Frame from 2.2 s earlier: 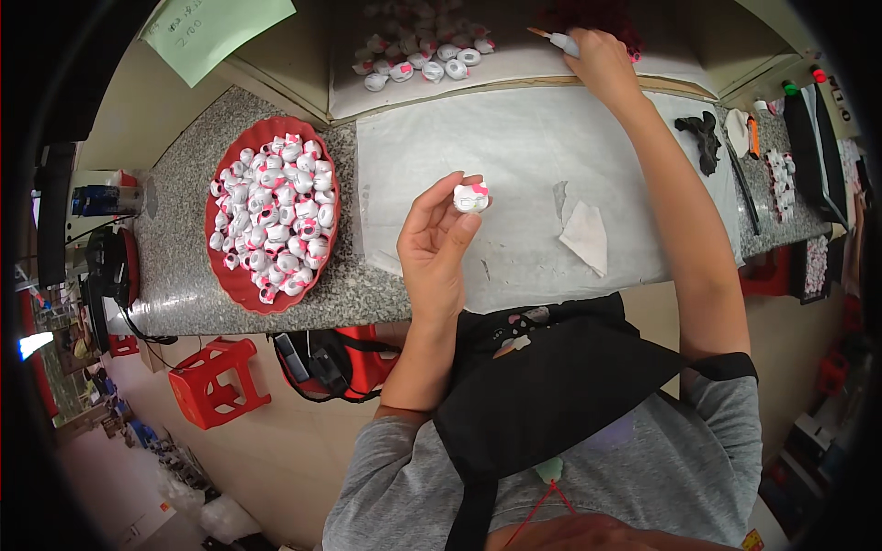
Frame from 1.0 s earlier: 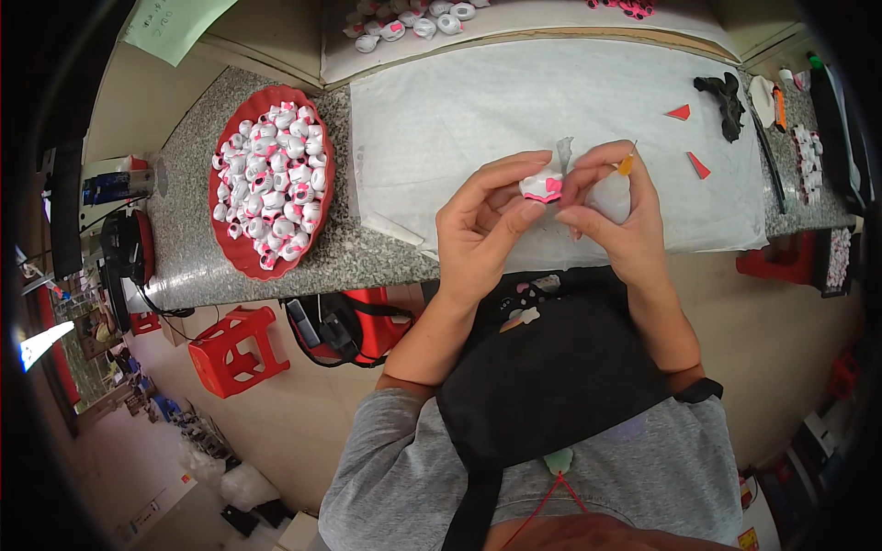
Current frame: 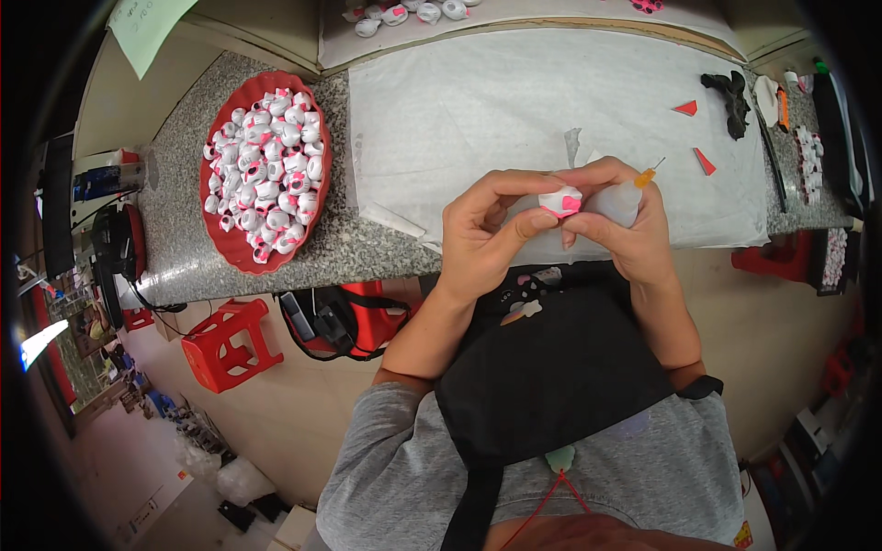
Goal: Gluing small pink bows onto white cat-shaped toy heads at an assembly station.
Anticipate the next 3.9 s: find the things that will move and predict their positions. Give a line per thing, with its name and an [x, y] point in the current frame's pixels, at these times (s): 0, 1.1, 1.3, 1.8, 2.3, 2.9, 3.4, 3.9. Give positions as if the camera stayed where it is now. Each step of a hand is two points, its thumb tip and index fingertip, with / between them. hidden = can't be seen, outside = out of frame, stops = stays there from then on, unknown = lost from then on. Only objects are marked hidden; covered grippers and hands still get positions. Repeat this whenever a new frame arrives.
translucent glue bottle with orange nozzle: [616, 204] [612, 197] [596, 193] [620, 166] [672, 179] [657, 173] [671, 163] [669, 241]
white cat toy head: [560, 201] [553, 196] [536, 196] [245, 162] hidden hidden hidden hidden
white cat toy head: outside outside outside outside outside [553, 144] [523, 174] [535, 168]
left hand: [549, 217]/[551, 185] [547, 220]/[545, 189] [527, 220]/[522, 188] [263, 166]/[251, 149] outside [547, 150]/[552, 127] [537, 191]/[528, 150] [534, 190]/[519, 135]
right hand: [570, 221]/[562, 181] [566, 211]/[560, 176] [547, 204]/[538, 168] [583, 175]/[571, 128] [656, 196]/[662, 149] [657, 195]/[641, 141] [667, 185]/[666, 140] [629, 260]/[692, 225]

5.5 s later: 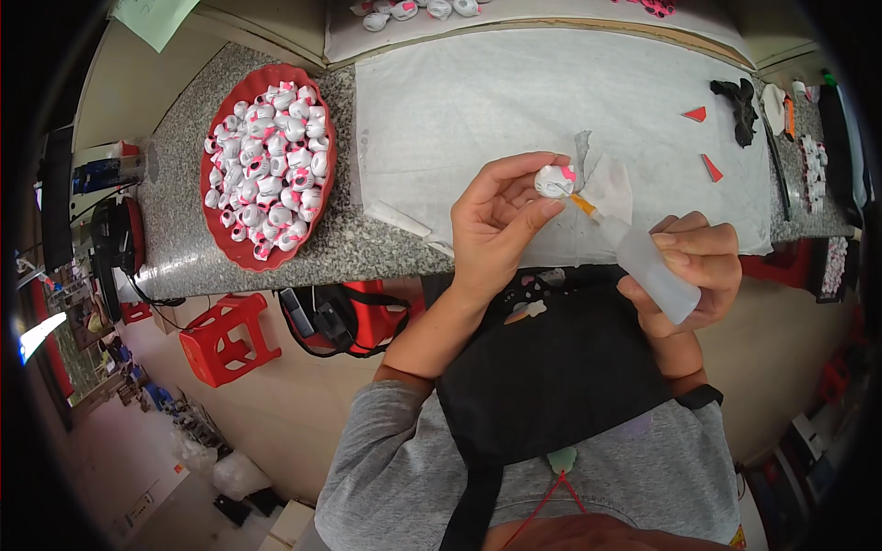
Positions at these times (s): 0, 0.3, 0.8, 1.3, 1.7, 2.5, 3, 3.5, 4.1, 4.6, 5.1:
translucent glue bottle with orange nozzle: [652, 271] [650, 271] [668, 87] [622, 4] [659, 189] [634, 211] [642, 218] [642, 209] [645, 212] [615, 193] [659, 181]
white cat toy head: [555, 180] [554, 180] [449, 141] [472, 153] [559, 164] [588, 204] [591, 210] [591, 198] [582, 205] [244, 219] hidden
white cat toy head: [466, 7] [466, 7] [466, 7] [466, 7] [466, 7] [466, 7] [466, 7] [466, 7] [466, 7] [466, 7] [492, 41]
small pink bow-shaped piece: hidden hidden hidden outside [591, 186] [580, 215] [583, 223] [583, 210] hidden hidden hidden
left hand: [558, 206]/[542, 154] [556, 202]/[549, 158] [460, 164]/[437, 126] [480, 178]/[457, 135] [553, 185]/[550, 141] [576, 222]/[582, 183] [576, 227]/[586, 192] [577, 218]/[583, 177] [581, 222]/[580, 192] [261, 218]/[238, 208] [458, 9]/outside
right hand: [601, 285]/[671, 260] [609, 286]/[669, 256] [655, 98]/[660, 77] [601, 10]/[612, 9] [609, 194]/[616, 185] [586, 217]/[597, 181] [592, 228]/[598, 192] [599, 217]/[596, 183] [598, 219]/[597, 185] [569, 198]/[560, 149] [649, 201]/[649, 157]

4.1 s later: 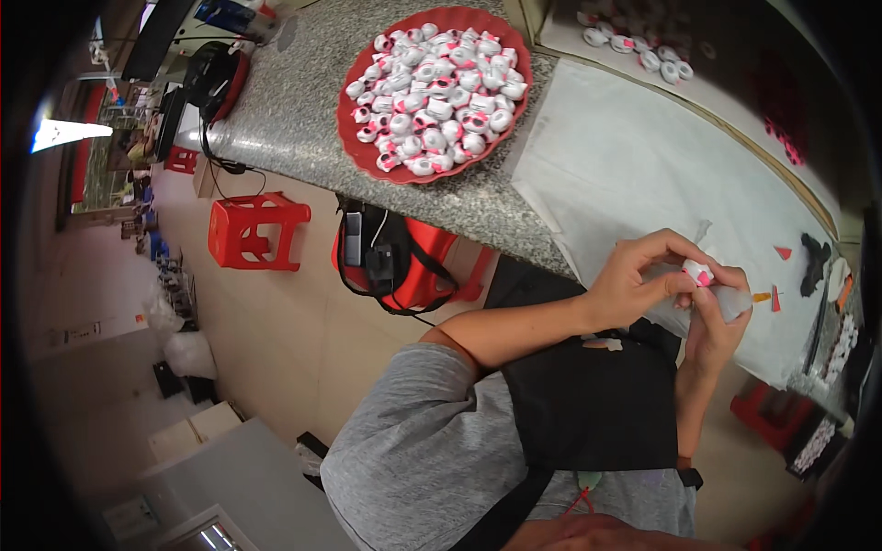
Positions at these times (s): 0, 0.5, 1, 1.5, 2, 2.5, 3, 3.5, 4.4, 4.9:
translucent glue bottle with orange nozzle: [730, 302] [716, 277] [744, 285] [767, 296] [748, 353] [739, 357] [737, 360] [737, 359] [785, 234] [781, 128]
white cat toy head: [697, 273] [418, 121] hidden hidden hidden hidden hidden hidden hidden hidden
white cat toy head: [670, 72] [670, 72] [685, 114] [700, 174] [696, 246] [698, 251] [696, 253] [698, 257] [647, 179] [663, 190]
left hand: [689, 285]/[698, 263] [427, 130]/[409, 108] [658, 70]/[657, 58] [706, 192]/[709, 171] [690, 265]/[696, 220] [690, 269]/[696, 225] [688, 271]/[696, 225] [689, 278]/[700, 233] [647, 205]/[648, 159] [663, 212]/[669, 171]
right hand: [697, 290]/[706, 264] [685, 263]/[694, 223] [731, 296]/[744, 264] [760, 305]/[773, 280] [712, 347]/[763, 348] [708, 354]/[752, 352] [698, 351]/[753, 355] [697, 350]/[753, 355] [772, 240]/[789, 229] [769, 127]/[781, 121]

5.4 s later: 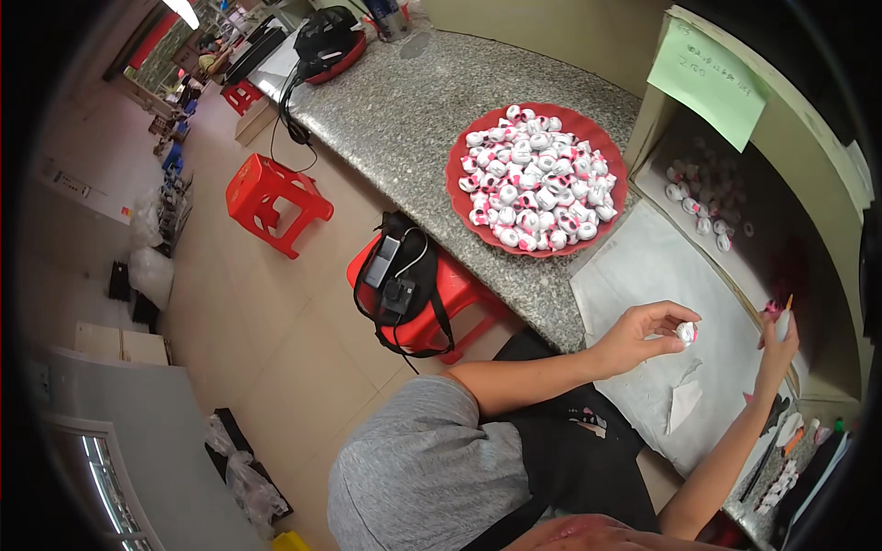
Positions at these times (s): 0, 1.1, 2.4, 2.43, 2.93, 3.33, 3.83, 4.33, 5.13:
translucent glue bottle with orange nozzle: [783, 324] [713, 404] [695, 414] [694, 414] [693, 414] [693, 403] [727, 415] [727, 422] [700, 456]
white cat toy head: [686, 332] [690, 365] [679, 392] [678, 391] [677, 389] [674, 378] hidden hidden hidden
white cat toy head: [724, 242] [724, 242] [724, 242] [724, 242] [724, 242] [724, 242] [724, 242] [724, 285] [685, 372]
small pink bow-shaped piece: [770, 309] [686, 378] [672, 397] [671, 395] [669, 394] hidden hidden hidden hidden
left hand: [681, 350]/[697, 320] [678, 375]/[696, 352] [666, 397]/[682, 383] [665, 396]/[682, 381] [666, 393]/[683, 376] [664, 373]/[673, 356] [682, 256]/[702, 247] [722, 295]/[734, 287] [676, 384]/[691, 352]
right hand: [769, 315]/[768, 318] [695, 391]/[696, 391] [670, 403]/[686, 383] [671, 403]/[687, 383] [673, 403]/[684, 382] [673, 393]/[685, 367] [714, 400]/[729, 377] [721, 427]/[736, 408] [673, 447]/[714, 452]

